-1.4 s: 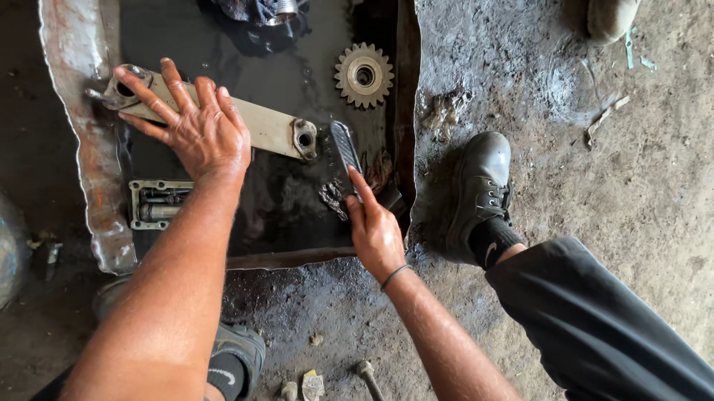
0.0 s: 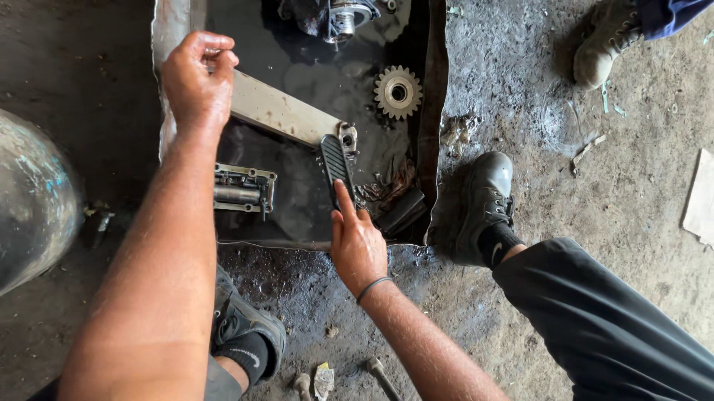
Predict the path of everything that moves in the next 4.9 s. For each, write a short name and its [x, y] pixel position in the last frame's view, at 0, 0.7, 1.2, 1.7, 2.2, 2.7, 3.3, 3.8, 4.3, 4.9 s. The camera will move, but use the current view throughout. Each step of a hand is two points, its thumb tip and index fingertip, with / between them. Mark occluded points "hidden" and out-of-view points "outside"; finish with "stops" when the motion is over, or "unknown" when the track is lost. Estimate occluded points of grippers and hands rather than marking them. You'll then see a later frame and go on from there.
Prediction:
long flat beige metal plate with flanged ends: [266, 107] [270, 107] [279, 96] [285, 90] [288, 89] [290, 89] [286, 99] stops
black scrubbing brush: [339, 182] [343, 172] [341, 145] [349, 103] [354, 105] [353, 81] [353, 106] [357, 135] [357, 135] [365, 148]
left hand: [227, 54]/[230, 45] [230, 65]/[229, 60] [230, 66]/[229, 62] [237, 61]/[229, 57] [238, 67]/[230, 66] [238, 67]/[230, 65] [240, 67]/[231, 67] [243, 71]/[235, 70] [244, 71]/[235, 71] [242, 74]/[235, 77]
right hand: [337, 217]/[344, 181] [334, 203]/[345, 168] [332, 176]/[343, 140] [339, 136]/[353, 99] [347, 145]/[355, 103] [348, 119]/[350, 77] [349, 147]/[354, 104] [351, 176]/[358, 134] [354, 175]/[359, 135] [359, 193]/[362, 152]

